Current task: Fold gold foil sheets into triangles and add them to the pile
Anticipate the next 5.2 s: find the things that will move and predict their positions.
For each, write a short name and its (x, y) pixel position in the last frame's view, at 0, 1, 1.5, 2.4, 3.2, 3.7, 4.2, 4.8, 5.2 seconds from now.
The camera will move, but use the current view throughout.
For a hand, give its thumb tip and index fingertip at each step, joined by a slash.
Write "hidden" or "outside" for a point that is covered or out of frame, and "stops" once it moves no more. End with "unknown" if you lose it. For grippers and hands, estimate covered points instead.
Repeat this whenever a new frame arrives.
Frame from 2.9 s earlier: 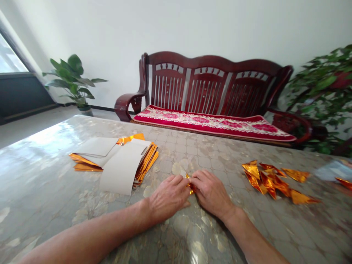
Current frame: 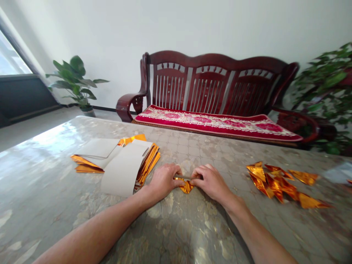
folded gold foil sheet: (186, 184) (187, 186) (186, 188) (188, 185) (184, 182) (187, 183) (186, 182) (187, 179) (189, 177)
left hand: (183, 183)/(179, 178) (183, 187)/(177, 189) (182, 184)/(178, 180) (186, 184)/(183, 190) (184, 185)/(185, 185) (186, 182)/(188, 186) (181, 180)/(185, 182) (179, 179)/(183, 169) (183, 182)/(185, 177)
right hand: (192, 180)/(194, 181) (194, 182)/(194, 185) (191, 184)/(195, 184) (193, 183)/(192, 183) (191, 183)/(190, 185) (191, 184)/(190, 185) (192, 182)/(189, 184) (197, 179)/(191, 180) (200, 173)/(195, 173)

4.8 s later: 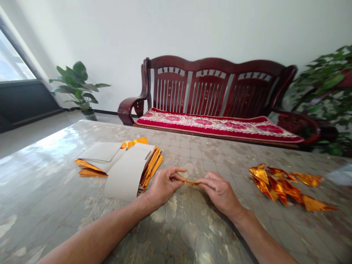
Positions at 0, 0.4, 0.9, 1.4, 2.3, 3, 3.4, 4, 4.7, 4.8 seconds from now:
folded gold foil sheet: (190, 183) (192, 180) (193, 179) (191, 178) (193, 189) (192, 190) (191, 186) (190, 178) stops
left hand: (182, 183)/(186, 172) (186, 186)/(189, 181) (185, 185)/(190, 187) (190, 195)/(199, 195) (190, 174)/(186, 182) (188, 181)/(184, 184) (193, 181)/(184, 181) (185, 172)/(178, 174) (184, 169)/(177, 173) (184, 168)/(178, 172)
right hand: (200, 183)/(194, 183) (203, 177)/(198, 176) (206, 175)/(201, 174) (198, 176)/(194, 184) (193, 179)/(193, 190) (193, 185)/(192, 190) (194, 183)/(191, 183) (199, 178)/(196, 174) (212, 168)/(203, 167) (207, 170)/(201, 168)

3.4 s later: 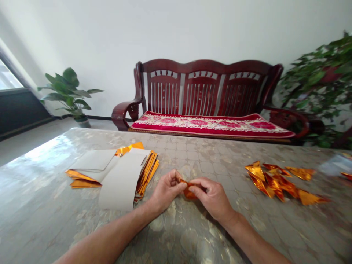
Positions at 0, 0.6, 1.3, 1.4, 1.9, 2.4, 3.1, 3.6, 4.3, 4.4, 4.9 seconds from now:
folded gold foil sheet: (188, 189) (187, 181) (186, 180) (186, 180) (187, 180) (189, 182) (190, 190) (188, 192) (186, 189) stops
left hand: (190, 185)/(181, 185) (181, 175)/(175, 178) (180, 172)/(174, 177) (180, 172)/(174, 176) (180, 172)/(174, 178) (182, 180)/(176, 179) (184, 191)/(189, 189) (180, 192)/(184, 192) (179, 189)/(179, 193) stops
right hand: (191, 186)/(188, 186) (196, 181)/(193, 177) (208, 170)/(199, 168) (203, 172)/(197, 170) (199, 179)/(195, 174) (200, 179)/(198, 180) (199, 185)/(194, 185) (200, 187)/(192, 188) (200, 192)/(191, 192) (200, 192)/(191, 193) (195, 189)/(188, 192)

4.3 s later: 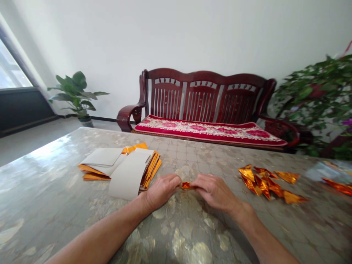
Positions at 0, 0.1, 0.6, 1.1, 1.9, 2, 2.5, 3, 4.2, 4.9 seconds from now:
left hand: (179, 185)/(179, 189) (179, 185)/(179, 189) (179, 187)/(178, 189) (180, 187)/(182, 188) (180, 186)/(185, 188) (180, 185)/(184, 188) (183, 186)/(186, 189) (182, 183)/(180, 185) (184, 187)/(181, 192) (185, 190)/(182, 195)
right hand: (198, 188)/(190, 188) (197, 188)/(190, 189) (193, 185)/(187, 188) (192, 185)/(188, 187) (192, 186)/(187, 187) (192, 186)/(187, 187) (192, 186)/(186, 186) (191, 185)/(186, 182) (192, 186)/(185, 186) (194, 189)/(192, 197)

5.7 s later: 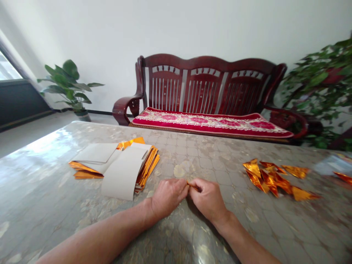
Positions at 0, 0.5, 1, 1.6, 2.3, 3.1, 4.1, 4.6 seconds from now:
folded gold foil sheet: (191, 186) (192, 185) (185, 176) stops
left hand: (186, 186)/(182, 192) (184, 188)/(183, 194) (179, 178)/(182, 178) (181, 177)/(183, 176) (181, 179)/(179, 183) (183, 180)/(182, 183) (178, 181)/(181, 181) (179, 181)/(182, 181)
right hand: (194, 187)/(190, 194) (194, 185)/(190, 193) (193, 179)/(187, 176) (193, 179)/(189, 178) (191, 180)/(187, 181) (193, 179)/(185, 179) (192, 178)/(186, 178) (190, 178)/(185, 180)

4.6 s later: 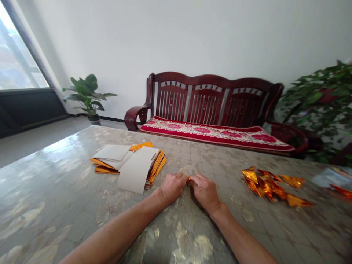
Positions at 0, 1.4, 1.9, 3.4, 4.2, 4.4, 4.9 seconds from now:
folded gold foil sheet: (189, 180) (186, 175) (186, 177) (187, 174) (199, 169) (216, 163) (272, 170)
left hand: (183, 182)/(185, 183) (183, 174)/(186, 176) (180, 174)/(185, 176) (178, 172)/(183, 164) (183, 172)/(182, 161) (181, 174)/(182, 162) (182, 175)/(186, 169)
right hand: (192, 179)/(188, 181) (193, 180)/(188, 177) (194, 180)/(192, 184) (200, 176)/(194, 171) (207, 173)/(205, 168) (223, 169)/(223, 164) (277, 177)/(280, 173)

